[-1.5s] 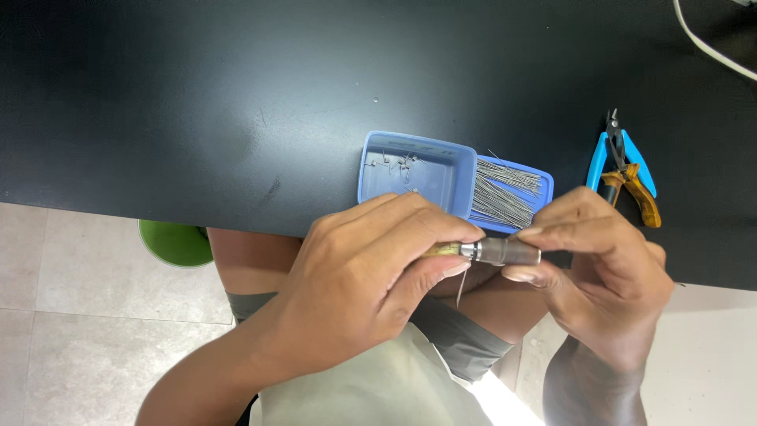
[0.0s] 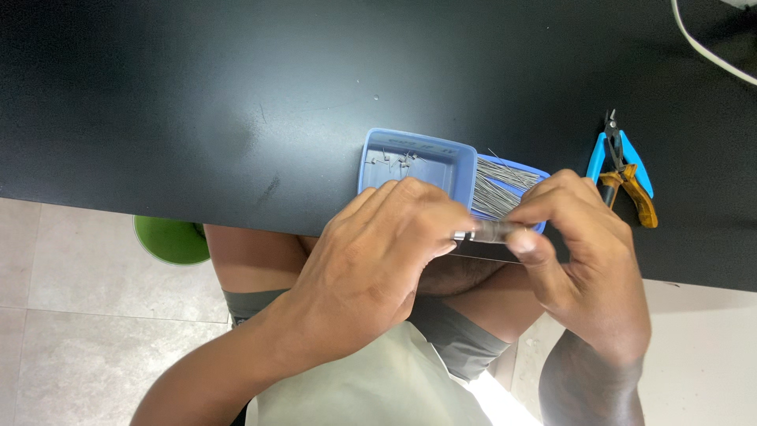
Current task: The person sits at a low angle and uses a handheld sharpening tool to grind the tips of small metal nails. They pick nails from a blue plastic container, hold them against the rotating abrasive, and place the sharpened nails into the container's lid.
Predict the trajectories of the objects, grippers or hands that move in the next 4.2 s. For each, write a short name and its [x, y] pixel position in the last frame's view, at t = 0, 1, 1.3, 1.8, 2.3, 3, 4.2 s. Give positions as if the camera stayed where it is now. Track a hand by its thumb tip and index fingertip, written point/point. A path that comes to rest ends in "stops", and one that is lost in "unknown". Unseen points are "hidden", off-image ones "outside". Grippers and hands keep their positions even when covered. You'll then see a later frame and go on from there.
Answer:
yellow-handled mandrel tool: [452, 237] [445, 230] [398, 206] [331, 179] [387, 248] [435, 275] [401, 231]
dark cylindrical winding tool: [499, 232] [500, 228] [496, 224] hidden hidden [592, 241] [528, 244]
thin metal wire pin: hidden [473, 232] [465, 220] [377, 177] hidden hidden hidden
thin metal wire pin: hidden hidden hidden hidden hidden [515, 270] [427, 180]
left hand: [432, 227]/[464, 226] [433, 224]/[457, 224] [449, 203]/[414, 192] [373, 144]/[338, 147] [418, 229]/[394, 233] [447, 295]/[465, 282] [412, 240]/[434, 234]
right hand: [516, 237]/[511, 230] [489, 239]/[491, 228] [491, 237]/[486, 226] [539, 183]/[534, 174] [520, 184]/[526, 184] [533, 255]/[536, 258] [513, 249]/[527, 220]

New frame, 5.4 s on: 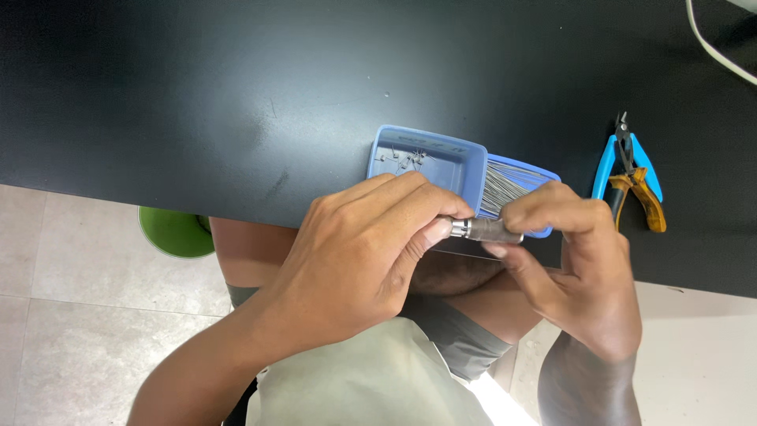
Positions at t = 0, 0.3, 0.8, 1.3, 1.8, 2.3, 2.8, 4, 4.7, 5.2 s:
yellow-handled mandrel tool: [447, 227] [420, 221] [416, 215] [416, 213] [418, 213] [429, 211] [333, 157] [437, 299] [431, 315] [421, 235]
dark cylindrical winding tool: [494, 231] [505, 234] [499, 224] [500, 225] [502, 228] [508, 236] hidden [588, 232] [559, 234] [549, 249]
thin metal wire pin: [465, 225] [467, 263] [462, 245] [471, 242] [470, 235] [481, 228] [379, 155] hidden hidden hidden
thin metal wire pin: hidden hidden hidden hidden hidden hidden hidden [505, 307] [499, 310] [451, 181]
left hand: [441, 220]/[458, 221] [434, 224]/[477, 215] [423, 218]/[476, 211] [431, 216]/[474, 208] [433, 217]/[477, 209] [458, 231]/[428, 204] [378, 130]/[333, 140] [464, 297]/[478, 303] [468, 342]/[493, 343] [437, 242]/[456, 234]
right hand: [496, 255]/[511, 217] [521, 241]/[512, 238] [509, 241]/[507, 225] [514, 237]/[516, 229] [501, 247]/[504, 217] [505, 232]/[497, 252] [558, 181]/[545, 179] [538, 285]/[520, 284] [517, 289]/[499, 292] [535, 257]/[560, 224]

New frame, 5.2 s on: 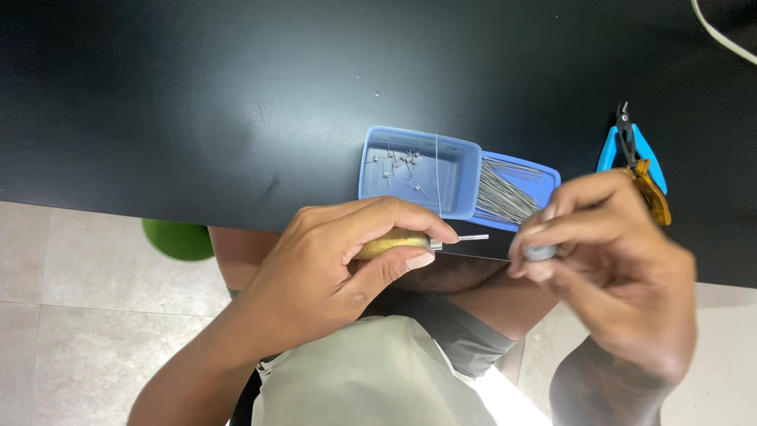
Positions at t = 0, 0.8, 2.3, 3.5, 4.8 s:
yellow-handled mandrel tool: [408, 241] [422, 251] [446, 240] [420, 224] [426, 278]
dark cylindrical winding tool: [544, 251] [503, 250] [509, 239] [506, 243] [608, 201]
thin metal wire pin: [438, 185] [467, 245] [479, 238] [476, 238] hidden
left hand: [423, 249]/[445, 239] [445, 261]/[463, 239] [441, 234]/[466, 231] [454, 242]/[421, 210] [439, 295]/[460, 284]
right hand: [530, 259]/[554, 224] [507, 266]/[523, 236] [524, 246]/[523, 235] [499, 247]/[494, 251] [542, 220]/[547, 226]

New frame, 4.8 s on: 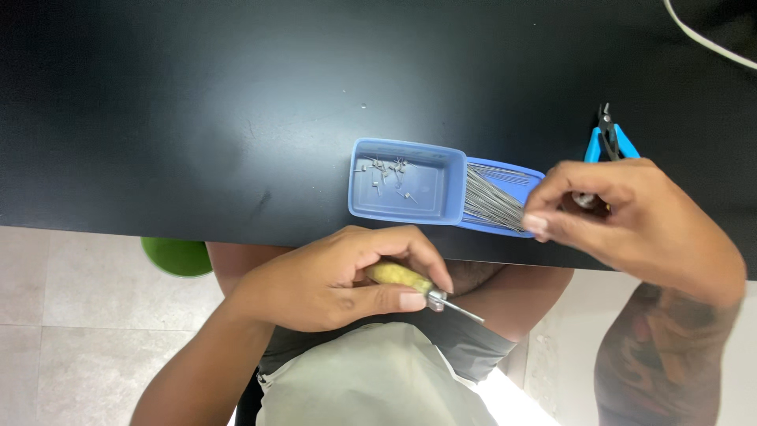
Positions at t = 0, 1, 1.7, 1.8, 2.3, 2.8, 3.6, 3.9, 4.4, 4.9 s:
yellow-handled mandrel tool: [412, 282] [412, 316] [387, 245] [389, 245] [397, 247] [433, 249] [418, 246] [396, 233] stops
dark cylindrical winding tool: [587, 199] [520, 227] [519, 250] [508, 249] [472, 246] [484, 242] stops
thin metal wire pin: hidden [467, 307] [418, 191] [420, 191] [423, 204] [474, 272] [451, 242] [454, 260] [455, 249] [452, 248]
left hand: [424, 297]/[446, 286] [434, 340]/[454, 327] [403, 252]/[426, 244] [407, 251]/[429, 243] [415, 256]/[436, 235] [429, 239]/[438, 239] [413, 244]/[435, 238] [397, 236]/[449, 223] [405, 232]/[454, 221] [406, 235]/[452, 223]
right hand: [525, 220]/[531, 226] [486, 293]/[469, 284] [498, 259]/[512, 231] [490, 269]/[509, 224] [465, 275]/[505, 244] [494, 249]/[496, 246] [498, 252]/[503, 234] [491, 256]/[490, 230] [488, 256]/[497, 216] [474, 262]/[487, 207]

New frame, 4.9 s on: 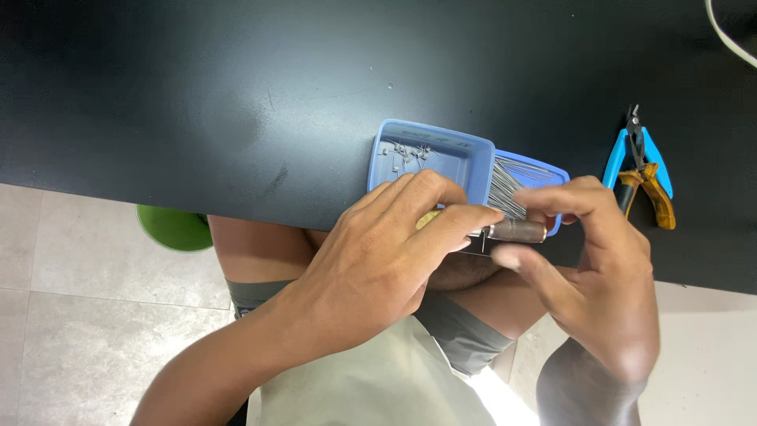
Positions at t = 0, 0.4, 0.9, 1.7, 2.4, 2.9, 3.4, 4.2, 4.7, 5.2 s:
yellow-handled mandrel tool: [431, 219] [443, 222] [335, 163] [422, 291] [429, 288] [420, 287] [426, 296] [427, 222] [457, 221] [426, 213]
dark cylindrical winding tool: [518, 231] [520, 238] [559, 215] [607, 186] hidden hidden hidden [510, 225] stops
thin metal wire pin: [484, 240] [496, 228] hidden hidden hidden hidden hidden hidden hidden hidden
thin metal wire pin: hidden hidden hidden hidden [509, 275] [479, 271] [489, 266] [462, 172] [486, 221] [480, 261]
left hand: [437, 224]/[492, 214] [468, 238]/[442, 209] [385, 146]/[339, 146] [443, 283]/[444, 289] [454, 289]/[465, 290] [446, 296]/[452, 293] [455, 309]/[478, 309] [447, 234]/[468, 215] [467, 223]/[473, 214] [434, 214]/[488, 211]
right hand: [505, 256]/[521, 201] [527, 241]/[519, 253] [568, 183]/[554, 164] [545, 198]/[543, 202] [534, 255]/[534, 261] [477, 270]/[485, 280] [487, 269]/[479, 259] [507, 241]/[555, 218] [537, 221]/[527, 229] [531, 233]/[518, 233]

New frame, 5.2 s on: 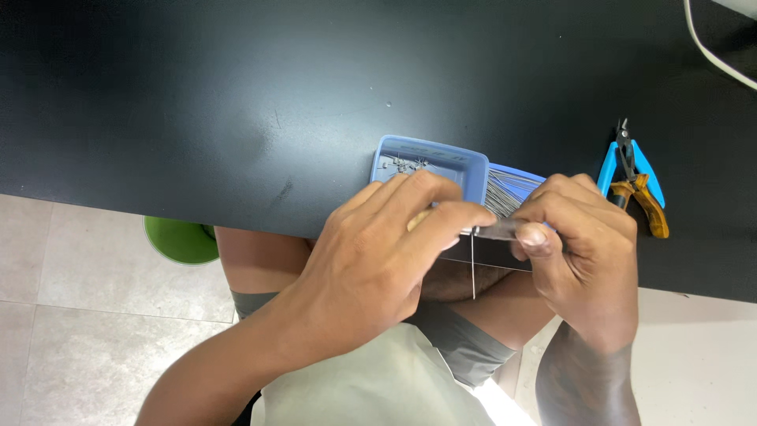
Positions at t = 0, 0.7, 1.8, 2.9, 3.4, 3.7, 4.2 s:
yellow-handled mandrel tool: [421, 219] [447, 224] [437, 220] [407, 262] [431, 283] [428, 290] [426, 302]
dark cylindrical winding tool: [506, 230] [508, 227] [512, 233] hidden [600, 199] [592, 234] hidden
thin metal wire pin: [473, 264] [480, 225] [486, 227] hidden hidden hidden hidden
thin metal wire pin: hidden hidden hidden hidden [525, 192] [512, 260] [493, 293]
left hand: [429, 220]/[479, 217] [449, 228]/[472, 218] [455, 235]/[440, 212] [431, 245]/[410, 244] [441, 306]/[457, 288] [450, 292]/[461, 296] [453, 314]/[456, 309]
right hand: [519, 237]/[510, 239] [517, 235]/[524, 222] [507, 236]/[508, 243] [536, 209]/[542, 217] [541, 210]/[543, 213] [537, 257]/[540, 263] [489, 295]/[494, 305]

